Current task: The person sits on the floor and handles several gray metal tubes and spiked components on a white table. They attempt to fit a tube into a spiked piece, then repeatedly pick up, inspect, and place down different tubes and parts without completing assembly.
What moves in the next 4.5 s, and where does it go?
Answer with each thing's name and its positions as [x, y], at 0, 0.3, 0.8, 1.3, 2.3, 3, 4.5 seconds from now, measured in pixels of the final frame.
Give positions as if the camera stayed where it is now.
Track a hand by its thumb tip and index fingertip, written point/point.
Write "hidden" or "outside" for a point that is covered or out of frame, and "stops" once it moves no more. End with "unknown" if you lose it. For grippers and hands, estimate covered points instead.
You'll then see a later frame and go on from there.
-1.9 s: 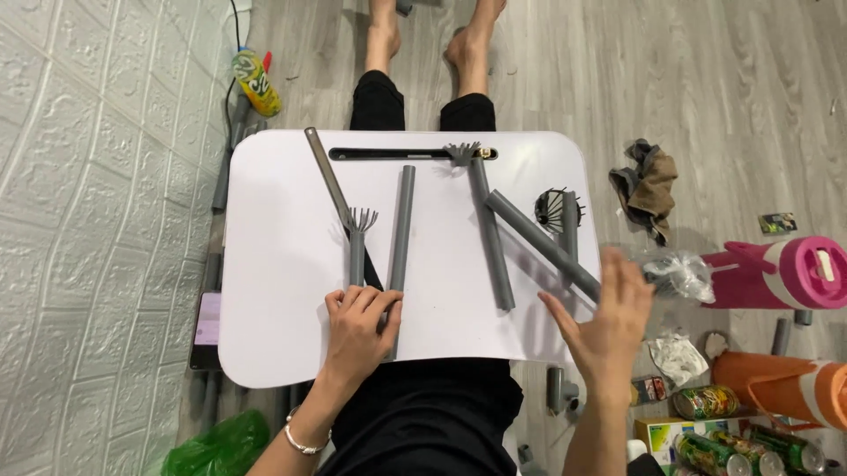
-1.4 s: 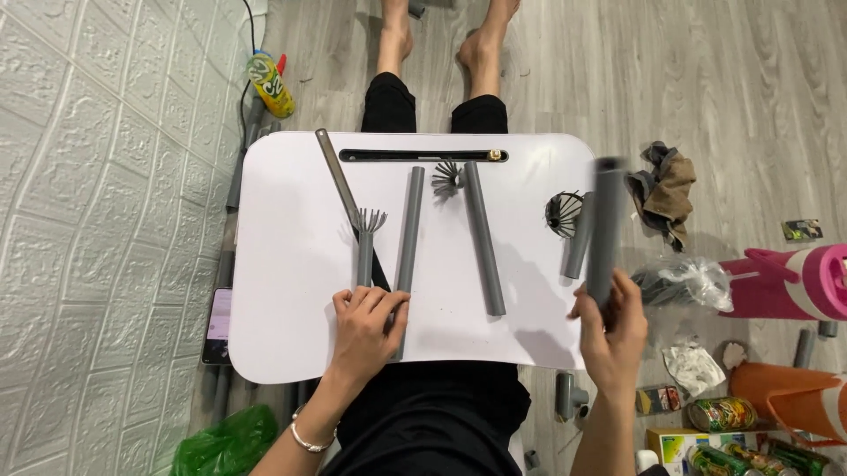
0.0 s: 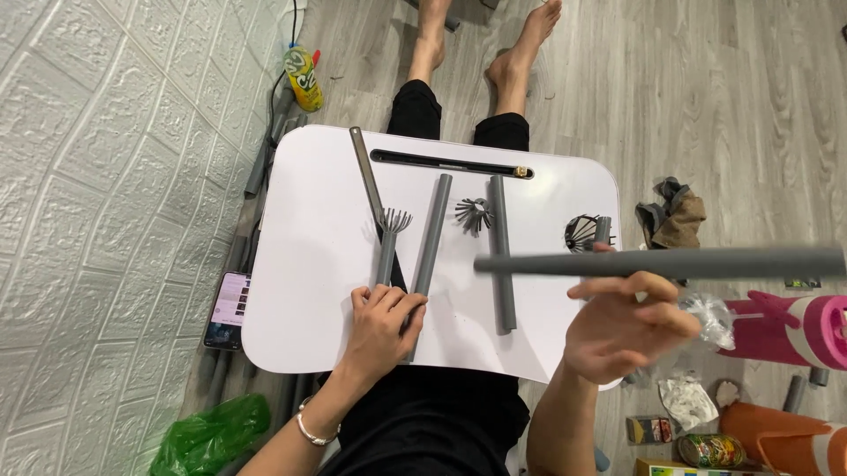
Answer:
long gray tube: [642, 263] [574, 282] [551, 291] [640, 288] [586, 244] [556, 302] [652, 278]
right hand: [646, 356]/[646, 316] [672, 304]/[708, 253] [629, 273]/[600, 226] [637, 322]/[631, 257] [588, 256]/[593, 220] [501, 281]/[527, 218] [598, 310]/[642, 297]

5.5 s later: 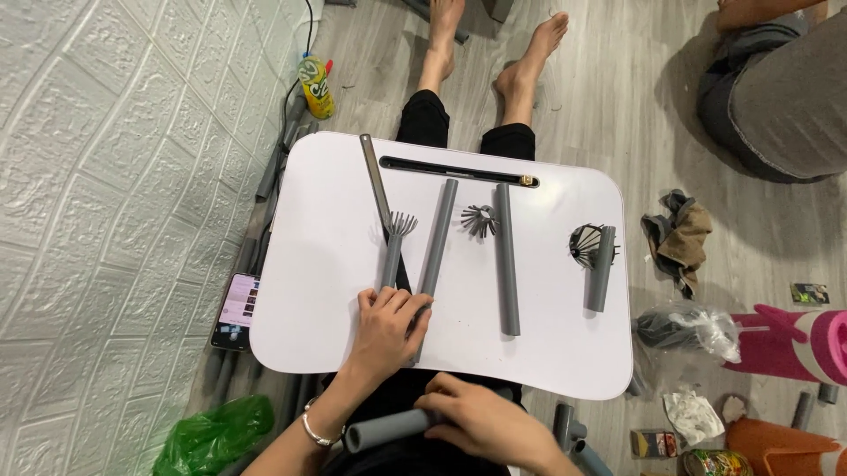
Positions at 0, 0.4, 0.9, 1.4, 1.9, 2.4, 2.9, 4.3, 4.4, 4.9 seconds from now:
long gray tube: [443, 418] [527, 312] [572, 312] [609, 259] [623, 211] [634, 266] [546, 319] [596, 305] [564, 306] [581, 319]
right hand: [433, 434]/[420, 409] [555, 316]/[531, 263] [555, 318]/[540, 273] [630, 257]/[594, 224] [602, 287]/[581, 271] [606, 338]/[632, 289] [587, 318]/[652, 261] [546, 304]/[541, 279] [562, 332]/[548, 317] [686, 317]/[647, 278]

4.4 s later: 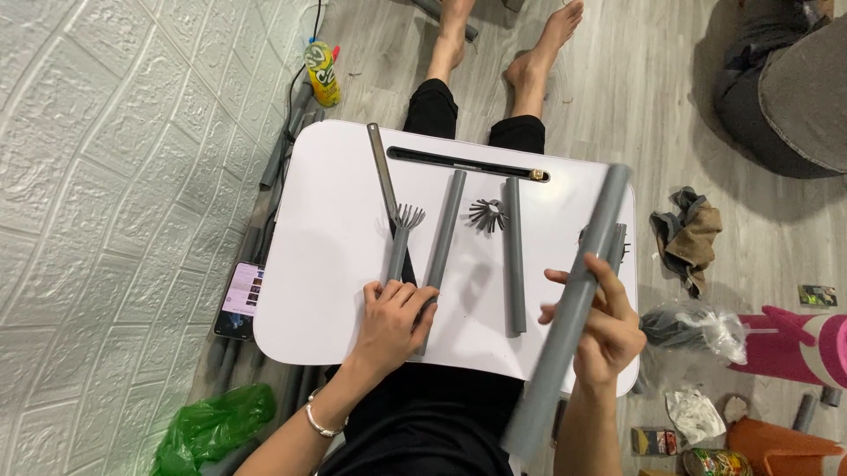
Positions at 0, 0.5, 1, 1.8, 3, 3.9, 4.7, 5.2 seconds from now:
long gray tube: [573, 304] [590, 317] [595, 291] [585, 277] [569, 291] [681, 251] [611, 258] [636, 229]
right hand: [570, 330]/[557, 314] [698, 318]/[660, 278] [601, 295]/[629, 241] [629, 285]/[618, 251] [602, 229]/[569, 243] [568, 306]/[594, 271] [665, 285]/[623, 248] [613, 322]/[617, 299]

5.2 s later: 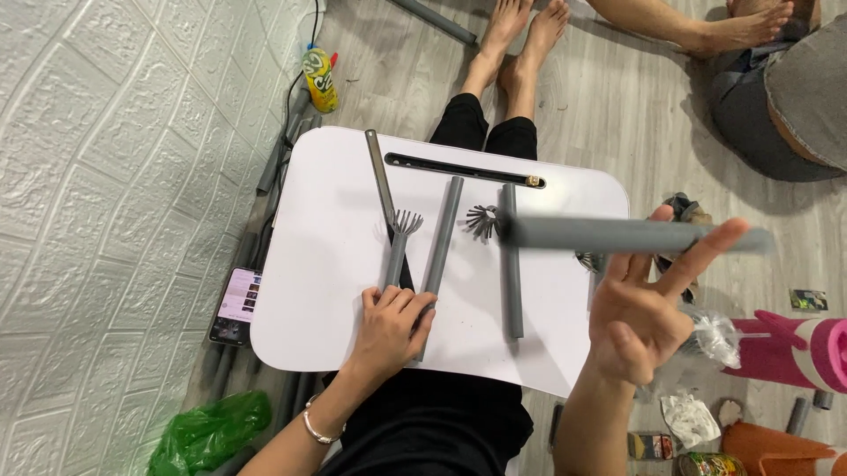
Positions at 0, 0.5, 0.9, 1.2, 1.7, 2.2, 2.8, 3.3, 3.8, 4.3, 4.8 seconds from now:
long gray tube: [635, 237] [556, 257] [568, 296] [572, 300] [539, 268] [594, 241] [584, 275] [593, 272] [581, 264] [607, 242] [646, 230]
right hand: [613, 329]/[617, 306] [614, 255]/[564, 237] [603, 276]/[583, 224] [526, 275]/[565, 229] [565, 252]/[517, 249] [571, 251]/[553, 229] [613, 346]/[691, 311] [694, 285]/[627, 235] [726, 311]/[668, 209] [557, 266]/[532, 224] [655, 267]/[667, 220]

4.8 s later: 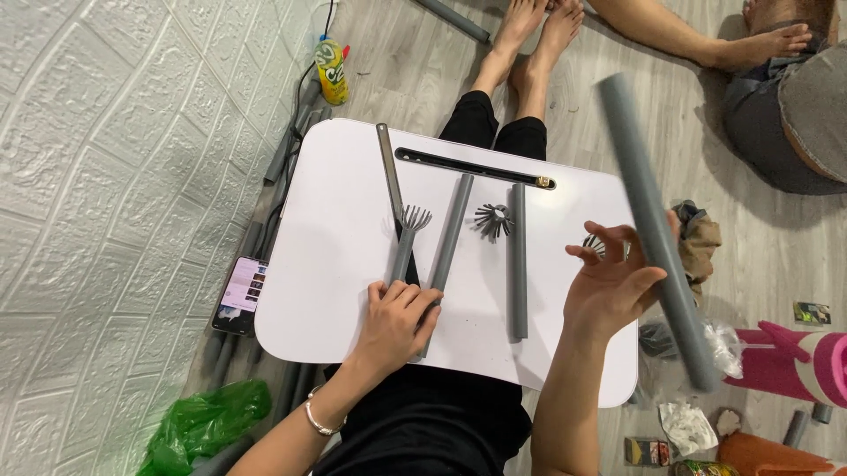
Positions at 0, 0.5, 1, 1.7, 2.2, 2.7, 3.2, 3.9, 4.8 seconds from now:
long gray tube: [656, 235] [575, 279] [566, 301] [570, 280] [607, 314] [538, 273] [605, 320] [580, 276] [581, 287]
left hand: [438, 307]/[440, 293] [441, 309]/[427, 311] [439, 307]/[440, 294] stops
right hand: [664, 272]/[678, 226] [550, 249]/[529, 202] [590, 280]/[540, 290] [603, 295]/[575, 253] [571, 315]/[596, 243] [541, 275]/[521, 266] [629, 300]/[617, 278] [603, 248]/[545, 219] [558, 304]/[518, 264]

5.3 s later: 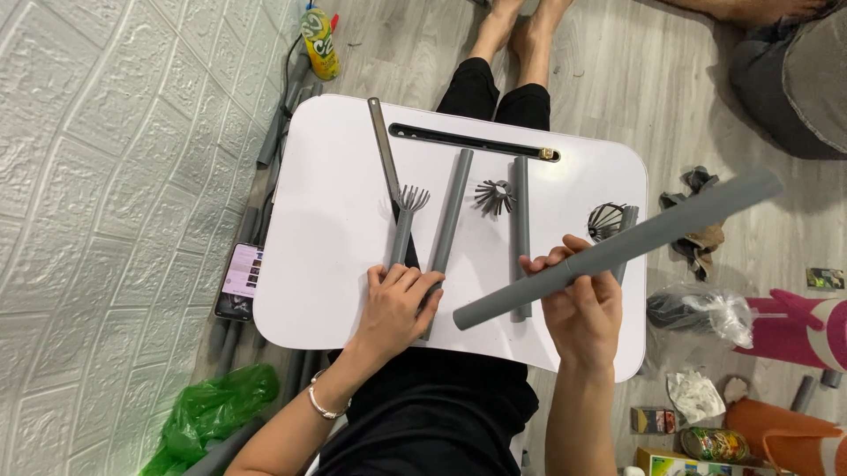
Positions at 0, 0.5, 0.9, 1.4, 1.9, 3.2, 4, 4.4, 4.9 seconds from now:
long gray tube: [609, 253] [595, 264] [604, 246] [589, 297] [570, 273] [600, 280] [575, 270] [568, 306] [562, 253]
right hand: [580, 277]/[569, 238] [586, 231]/[552, 194] [602, 263]/[589, 219] [498, 278]/[509, 213] [582, 299]/[575, 265] [538, 270]/[590, 212] [605, 274]/[579, 233] [531, 268]/[537, 251] [575, 273]/[534, 250]

